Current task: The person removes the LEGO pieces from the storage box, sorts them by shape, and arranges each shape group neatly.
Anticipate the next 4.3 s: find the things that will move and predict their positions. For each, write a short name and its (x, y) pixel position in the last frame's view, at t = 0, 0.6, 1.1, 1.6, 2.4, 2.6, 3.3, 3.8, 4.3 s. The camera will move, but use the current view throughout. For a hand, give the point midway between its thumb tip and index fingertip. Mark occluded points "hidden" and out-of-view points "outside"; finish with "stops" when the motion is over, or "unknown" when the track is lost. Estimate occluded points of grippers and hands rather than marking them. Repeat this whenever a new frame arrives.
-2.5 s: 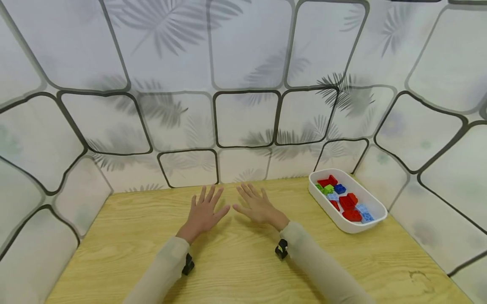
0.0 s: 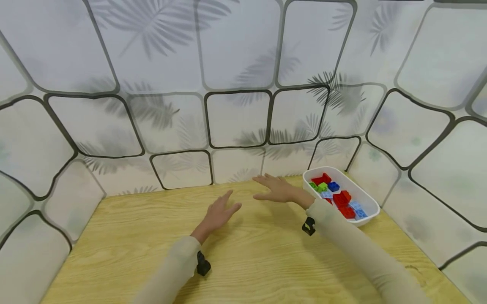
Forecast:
white plastic storage box: (341, 197) (341, 197) (341, 197) (339, 199) (329, 201) (322, 200) (294, 201) (276, 201) (260, 204)
red LEGO brick: (329, 201) (329, 201) (329, 201) (329, 201) (315, 205) (307, 205) (280, 205) (262, 206) (246, 208)
red LEGO brick: (339, 200) (339, 200) (339, 200) (339, 200) (329, 202) (322, 203) (295, 203) (278, 204) (262, 206)
red LEGO brick: (347, 212) (347, 212) (347, 212) (347, 212) (333, 216) (325, 216) (295, 216) (278, 218) (261, 220)
left hand: (237, 196) (276, 190) (301, 197) (316, 202) (305, 200) (297, 199) (270, 196) (252, 197) (235, 199)
right hand: (253, 186) (316, 168) (342, 173) (350, 181) (342, 184) (335, 184) (309, 186) (291, 187) (277, 190)

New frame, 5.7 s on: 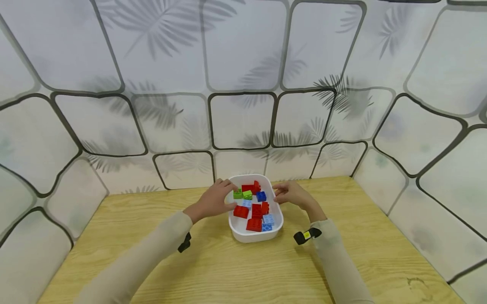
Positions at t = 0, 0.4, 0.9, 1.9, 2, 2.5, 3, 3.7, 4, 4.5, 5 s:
red LEGO brick: (241, 212) (241, 212) (243, 212) (244, 211) (244, 210) (246, 197) (225, 185) (150, 198) (139, 202) (138, 206) (136, 208)
left hand: (237, 198) (241, 206) (242, 211) (244, 210) (244, 210) (246, 199) (224, 185) (151, 196) (140, 200) (139, 205) (136, 208)

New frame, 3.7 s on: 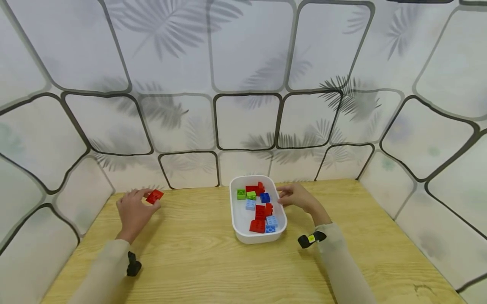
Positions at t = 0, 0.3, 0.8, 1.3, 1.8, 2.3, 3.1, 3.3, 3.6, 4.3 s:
red LEGO brick: (154, 197) (143, 201) (142, 204) stops
left hand: (156, 195) (145, 199) (144, 204) (141, 207) (141, 206) (150, 197) (235, 193) (248, 199) (259, 206) (265, 211)

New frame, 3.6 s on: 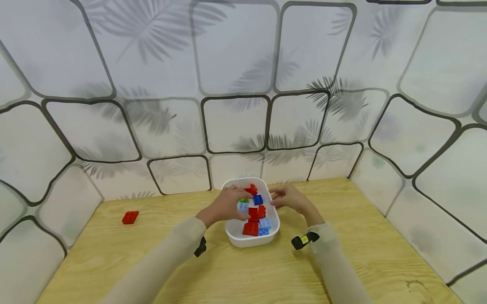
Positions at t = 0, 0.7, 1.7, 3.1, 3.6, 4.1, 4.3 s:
red LEGO brick: (253, 215) (254, 213) hidden (203, 194) (168, 211) (166, 216) (163, 216)

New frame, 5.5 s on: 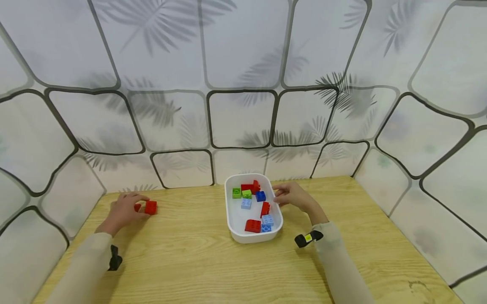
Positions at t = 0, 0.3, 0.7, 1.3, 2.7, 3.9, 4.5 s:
left hand: (150, 208) (147, 208) (146, 210) (146, 209) (218, 193) (258, 225) (256, 222)

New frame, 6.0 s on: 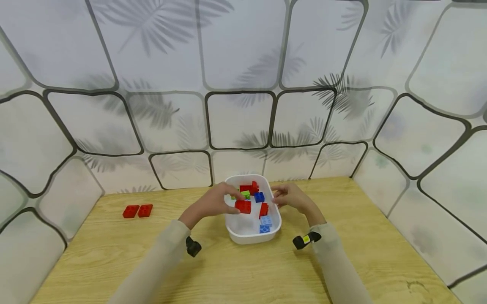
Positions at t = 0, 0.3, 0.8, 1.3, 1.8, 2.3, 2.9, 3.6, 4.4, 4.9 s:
red LEGO brick: (243, 207) (227, 196) (193, 186) (165, 198) (161, 205) stops
left hand: (242, 206) (227, 197) (192, 188) (166, 199) (160, 208) stops

